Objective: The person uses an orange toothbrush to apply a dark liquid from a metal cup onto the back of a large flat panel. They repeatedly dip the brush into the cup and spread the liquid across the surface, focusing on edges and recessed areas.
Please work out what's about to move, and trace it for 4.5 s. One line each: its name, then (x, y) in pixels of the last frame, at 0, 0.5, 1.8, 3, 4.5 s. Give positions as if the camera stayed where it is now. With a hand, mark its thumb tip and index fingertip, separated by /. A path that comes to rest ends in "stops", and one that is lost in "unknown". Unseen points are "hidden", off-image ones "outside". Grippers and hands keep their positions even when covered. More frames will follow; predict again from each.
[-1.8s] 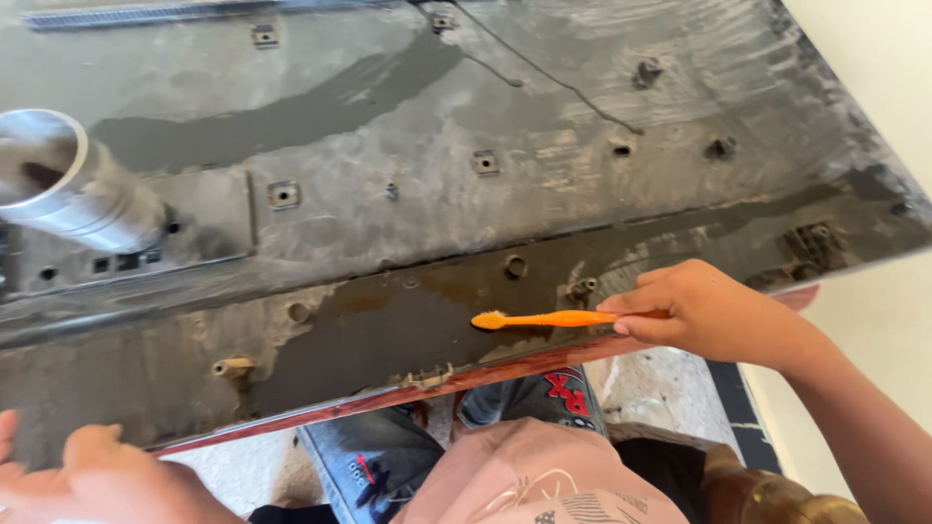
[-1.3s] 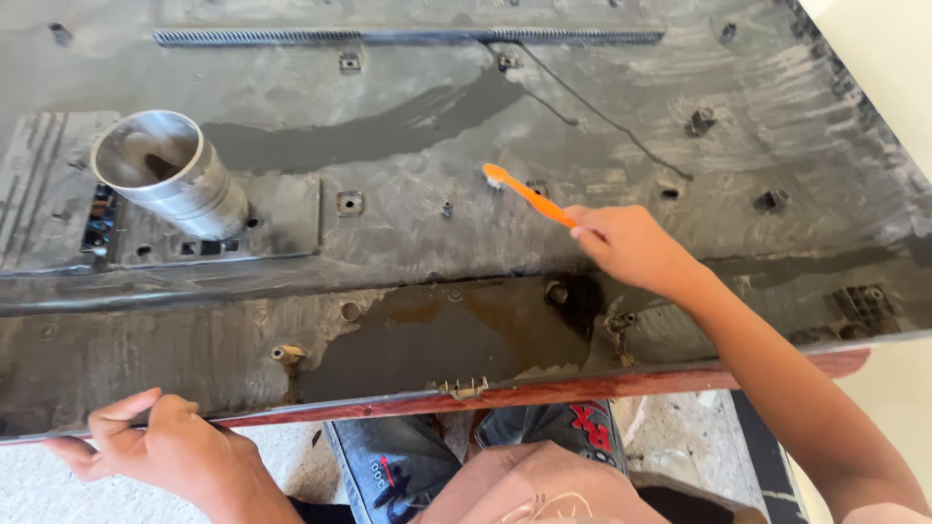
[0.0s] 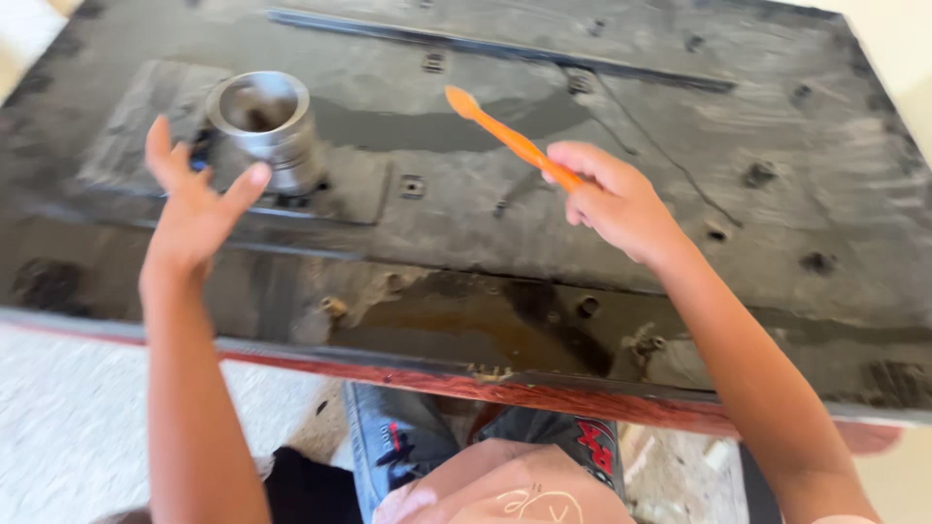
orange toothbrush: (515, 141) (253, 111) (303, 121) (320, 178) (468, 153)
metal cup: (271, 131) (243, 133) (264, 129) (296, 149) (259, 140)
left hand: (265, 176)/(158, 120) (291, 178)/(168, 107) (301, 183)/(223, 122) (305, 202)/(250, 124) (307, 188)/(218, 133)
right hand: (568, 191)/(550, 161) (290, 100)/(288, 104) (320, 102)/(331, 121) (352, 173)/(362, 189) (522, 157)/(516, 179)

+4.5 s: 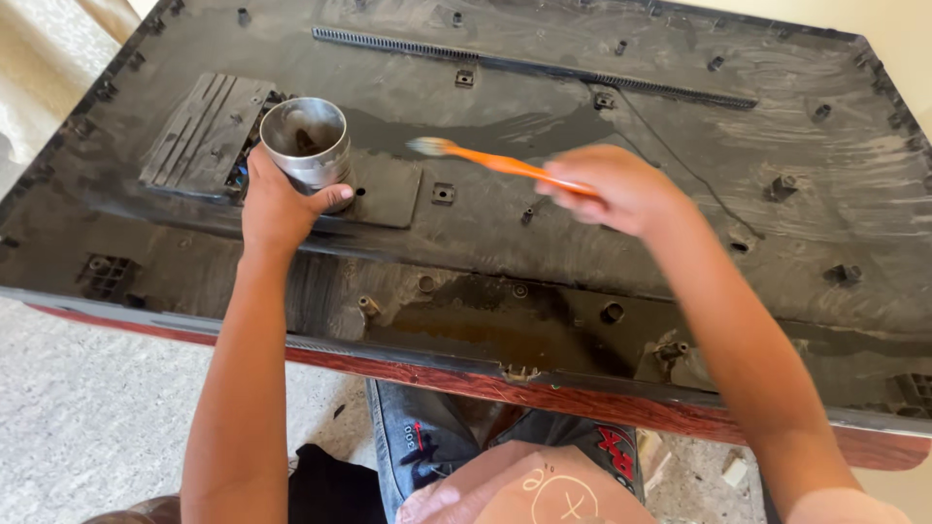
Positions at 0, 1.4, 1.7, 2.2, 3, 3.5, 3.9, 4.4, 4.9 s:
orange toothbrush: (502, 164) (588, 194) (626, 172) (638, 175) (582, 201) (587, 199) (691, 179) (680, 169) (692, 163)
left hand: (348, 194)/(270, 142) (346, 181)/(269, 135) (345, 181)/(266, 137) (346, 182)/(267, 141) (345, 183)/(267, 133) (347, 186)/(267, 141) (340, 185)/(269, 155) stops
right hand: (554, 168)/(547, 189) (634, 214)/(633, 223) (646, 203)/(650, 214) (643, 211)/(641, 217) (620, 221)/(619, 238) (624, 218)/(621, 235) (678, 203)/(671, 212) (685, 190)/(683, 193) (691, 190)/(695, 183)

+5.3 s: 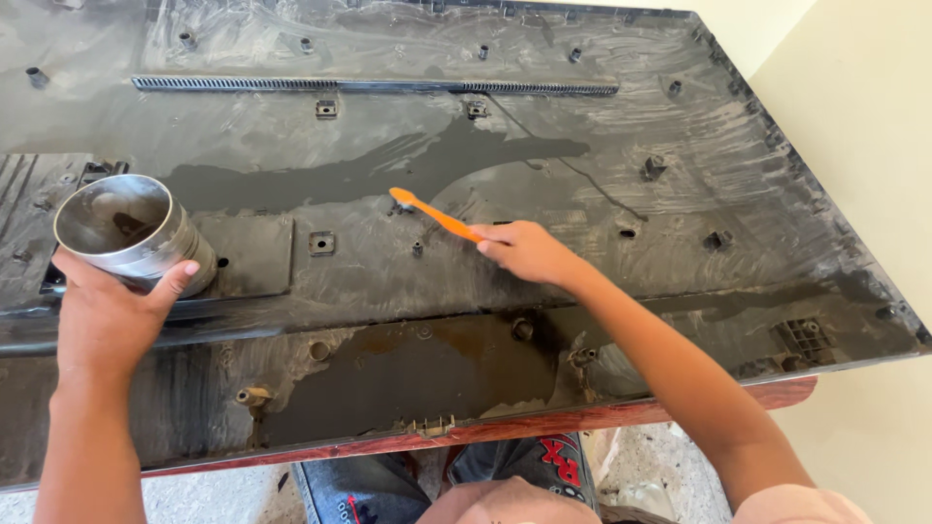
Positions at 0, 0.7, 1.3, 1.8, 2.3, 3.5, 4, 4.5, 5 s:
orange toothbrush: (449, 221) (436, 223) (473, 195) (591, 166) (409, 264) (406, 304) (391, 340) (424, 346) (440, 339)
left hand: (196, 271)/(77, 256) (193, 269)/(75, 257) (193, 269)/(79, 259) (195, 271)/(72, 257) (195, 270)/(74, 256) (195, 264)/(80, 248) (197, 264)/(80, 239) stops
right hand: (489, 242)/(485, 235) (478, 253)/(467, 235) (501, 230)/(497, 223) (602, 188)/(598, 183) (457, 280)/(451, 274) (467, 307)/(446, 299) (452, 334)/(436, 328) (484, 321)/(478, 317) (496, 317)/(481, 308)

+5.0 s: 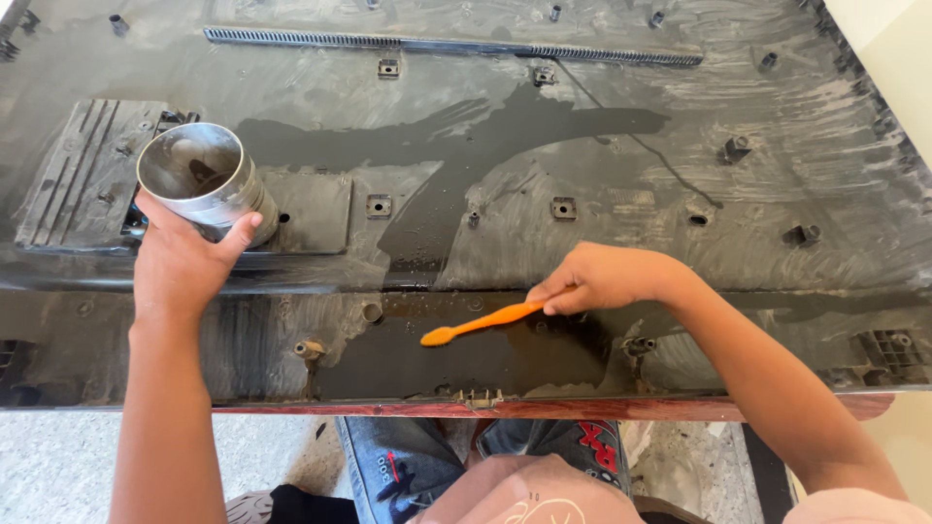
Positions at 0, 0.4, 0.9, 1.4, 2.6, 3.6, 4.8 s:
orange toothbrush: (491, 319) (503, 214) (538, 267) (522, 298) (531, 272) (539, 231) (534, 229)
left hand: (259, 220)/(149, 184) (257, 222)/(147, 188) (254, 223)/(144, 191) (252, 222)/(148, 207) stops
right hand: (552, 303)/(535, 292) (544, 259)/(536, 248) (591, 275)/(578, 265) (585, 293)/(574, 285) (595, 268)/(588, 271) (588, 250)/(587, 252) (567, 249)/(584, 276)

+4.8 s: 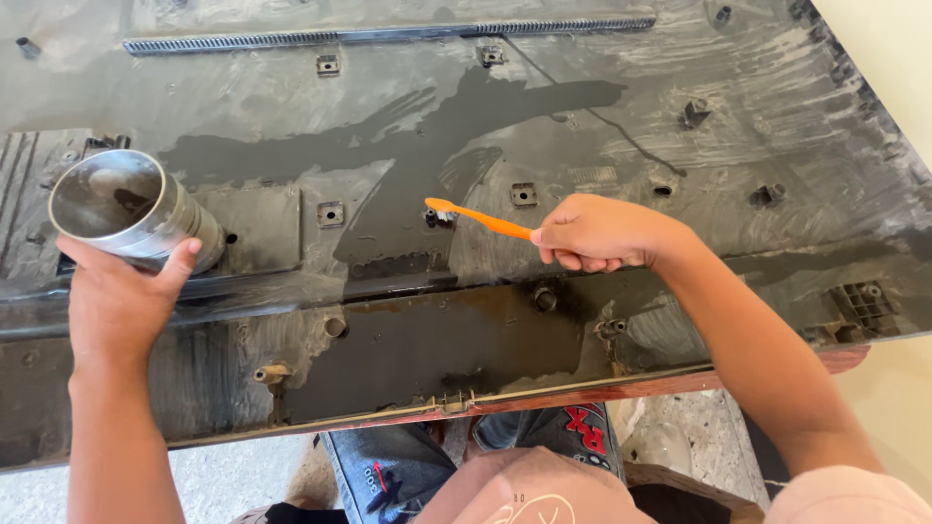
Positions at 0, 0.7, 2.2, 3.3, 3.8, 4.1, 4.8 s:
orange toothbrush: (492, 223) (478, 232) (462, 264) (481, 216) (496, 205) (570, 145) (526, 245)
right hand: (528, 240)/(549, 266) (517, 255)/(556, 281) (504, 303)/(514, 292) (518, 239)/(510, 230) (552, 199)/(552, 197) (592, 183)/(597, 171) (586, 256)/(570, 247)

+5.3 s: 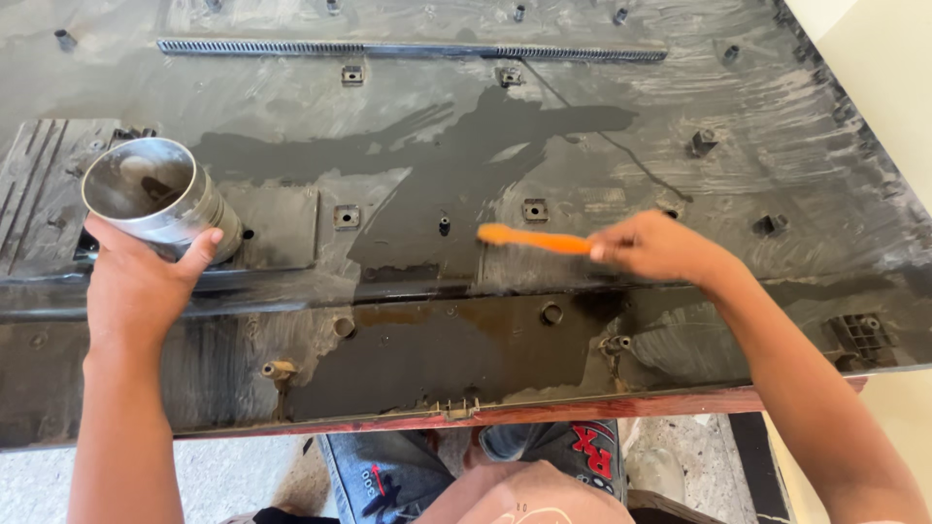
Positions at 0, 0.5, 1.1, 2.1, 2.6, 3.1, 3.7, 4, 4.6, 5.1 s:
orange toothbrush: (548, 242) (542, 268) (551, 273) (532, 286) (571, 213) (579, 187) (575, 187) (584, 171) (574, 173) (614, 179)
right hand: (598, 259)/(593, 251) (590, 272)/(593, 275) (599, 277)/(599, 273) (579, 284)/(582, 279) (608, 240)/(615, 237) (608, 212)/(626, 217) (592, 213)/(601, 215) (599, 201)/(611, 216) (591, 198)/(602, 213) (626, 202)/(638, 219)

